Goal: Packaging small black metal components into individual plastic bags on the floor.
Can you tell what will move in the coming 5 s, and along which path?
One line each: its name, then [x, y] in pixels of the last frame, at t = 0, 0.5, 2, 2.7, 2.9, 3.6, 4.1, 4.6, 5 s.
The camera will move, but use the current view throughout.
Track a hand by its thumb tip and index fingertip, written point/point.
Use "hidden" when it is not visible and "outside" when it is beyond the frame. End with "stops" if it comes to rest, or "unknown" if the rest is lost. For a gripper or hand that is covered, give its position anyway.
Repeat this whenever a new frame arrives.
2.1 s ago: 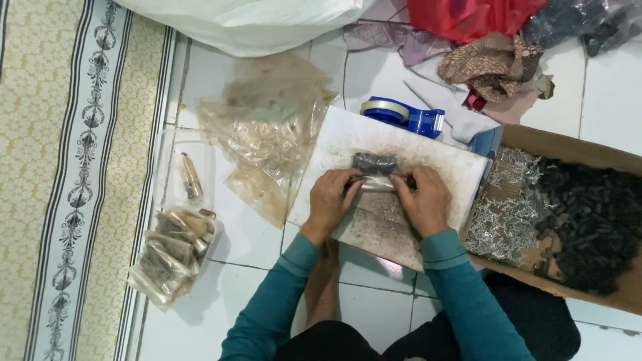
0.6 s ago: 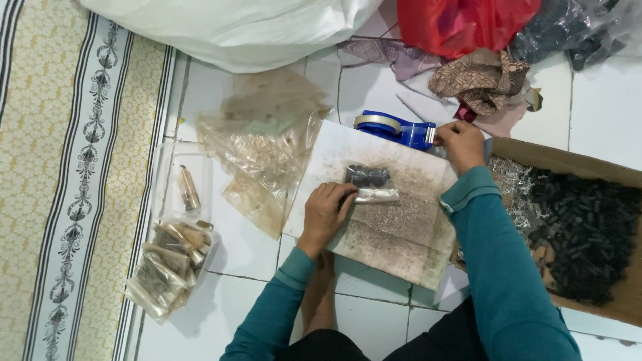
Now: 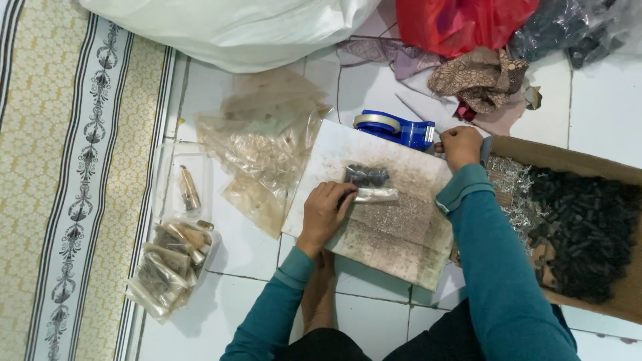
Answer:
small clear plastic packet of black components: [369, 182] [369, 182] [364, 185] [220, 179] [172, 166] [172, 183] stops
brown patterned cloth: [480, 79] [480, 79] [480, 79] [480, 79] [480, 79] [480, 79] [480, 79] [495, 76] [472, 82]
strip of clear tape: [437, 138] [409, 163] [371, 189] hidden hidden hidden hidden hidden hidden
left hand: [353, 193]/[355, 188] [355, 195]/[357, 188] [353, 218]/[356, 211] [225, 178]/[227, 174] [175, 164]/[174, 166] [246, 143]/[227, 119] [466, 214]/[483, 208] [465, 173]/[474, 166] [449, 158]/[459, 152]
right hand: [438, 142]/[439, 143] [414, 166]/[410, 160] [377, 186]/[392, 173] [302, 242]/[289, 244] [307, 239]/[297, 239] [373, 231]/[363, 226] [543, 243]/[542, 235] [525, 101]/[533, 75] [511, 94]/[513, 88]

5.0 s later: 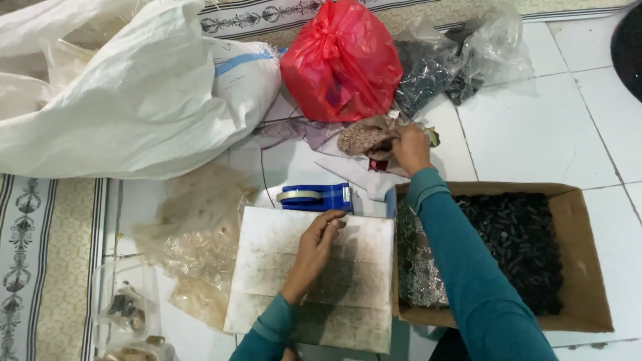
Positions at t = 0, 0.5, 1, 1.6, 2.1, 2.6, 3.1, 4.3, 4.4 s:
brown patterned cloth: [369, 136] [345, 231] [345, 218] [393, 145] [381, 140] stops
left hand: [334, 220]/[345, 211] [349, 232]/[357, 226] [356, 216]/[353, 193] [440, 151]/[421, 142] [444, 256]/[446, 258] [437, 263]/[442, 262] [435, 258]/[440, 258] [422, 248]/[433, 255] [424, 248]/[434, 255]
right hand: [397, 140]/[398, 134] [348, 263]/[345, 243] [362, 257]/[348, 243] [486, 230]/[493, 217] [495, 236]/[503, 220] [484, 236]/[489, 230] [519, 235]/[524, 232] [514, 260]/[519, 255] [484, 271]/[489, 267]

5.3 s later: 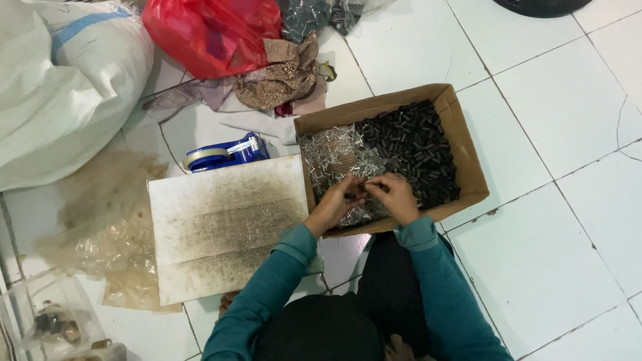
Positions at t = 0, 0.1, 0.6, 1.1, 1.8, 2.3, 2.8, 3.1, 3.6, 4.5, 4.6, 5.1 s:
left hand: [350, 173]/[363, 179] [349, 174]/[362, 180] [336, 187]/[352, 178] [315, 191]/[315, 172] [243, 208]/[237, 188] [365, 182]/[373, 173] [366, 197]/[370, 193] [368, 193]/[372, 188] [332, 172]/[349, 167] [247, 220]/[244, 197] [256, 216]/[249, 194] [296, 211]/[296, 201]
right hand: [368, 186]/[368, 184] [362, 190]/[362, 184] [394, 174]/[394, 169] [401, 171]/[402, 166] [402, 170]/[401, 161] [428, 165]/[423, 159] [405, 180]/[405, 181] [401, 178]/[406, 178] [350, 202]/[348, 191] [322, 212]/[311, 202] [330, 213]/[320, 203] [433, 174]/[427, 163]

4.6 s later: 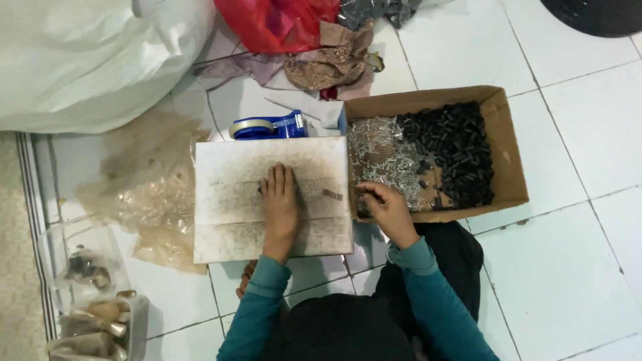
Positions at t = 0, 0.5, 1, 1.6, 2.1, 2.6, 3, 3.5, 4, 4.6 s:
left hand: [294, 189]/[291, 167] [333, 191]/[334, 182] [331, 196]/[333, 191] [348, 175]/[353, 171] [389, 155]/[405, 139] [394, 192]/[402, 185] [403, 173]/[409, 165] [362, 190]/[369, 173] [245, 195]/[247, 176] [293, 177]/[290, 159]
right hand: [367, 198]/[360, 186] [471, 180]/[466, 168] [469, 180]/[465, 170] [425, 178]/[426, 174] [426, 177]/[421, 170] [421, 181]/[417, 175] [407, 187]/[406, 176] [405, 189]/[403, 173] [405, 191]/[399, 182] [437, 181]/[437, 175]

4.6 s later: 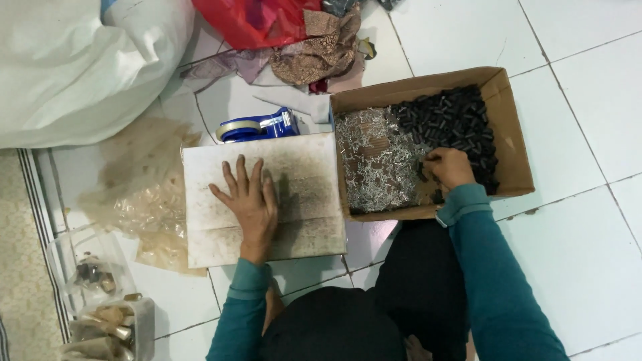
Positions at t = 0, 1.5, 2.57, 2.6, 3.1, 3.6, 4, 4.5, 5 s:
left hand: [269, 178]/[264, 159] [389, 174]/[391, 172] [256, 217]/[248, 201] [256, 219]/[247, 203] [264, 214]/[259, 195] [402, 186]/[408, 180] [388, 190]/[398, 187] [390, 189]/[399, 185] [394, 177]/[398, 167]
right hand: [428, 164]/[429, 158] [418, 170]/[417, 157] [267, 209]/[255, 198] [266, 209]/[254, 199] [290, 204]/[279, 189] [432, 173]/[428, 164] [421, 165]/[423, 157] [426, 160]/[427, 161] [423, 154]/[424, 151]

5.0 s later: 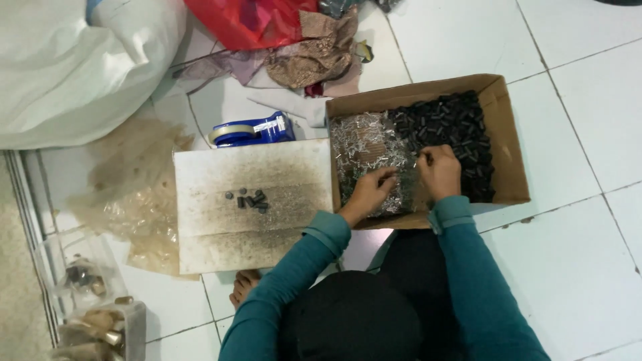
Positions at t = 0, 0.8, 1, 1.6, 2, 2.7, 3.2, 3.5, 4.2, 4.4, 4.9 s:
left hand: [393, 180]/[398, 171] [248, 220]/[246, 213] [248, 221]/[244, 211] [250, 232]/[259, 224] [313, 263]/[319, 259] [332, 288]/[336, 276] [381, 219]/[389, 210] [414, 188]/[419, 186] [431, 173]/[431, 169] [438, 171]/[437, 171] [421, 179]/[418, 176]
right hand: [423, 158]/[424, 154] [255, 216]/[251, 210] [259, 217]/[253, 202] [367, 167]/[363, 159] [433, 182]/[437, 175] [355, 235]/[367, 227] [444, 153]/[446, 142] [436, 159]/[436, 140] [470, 138]/[473, 133] [472, 138]/[475, 134] [435, 148]/[439, 136]

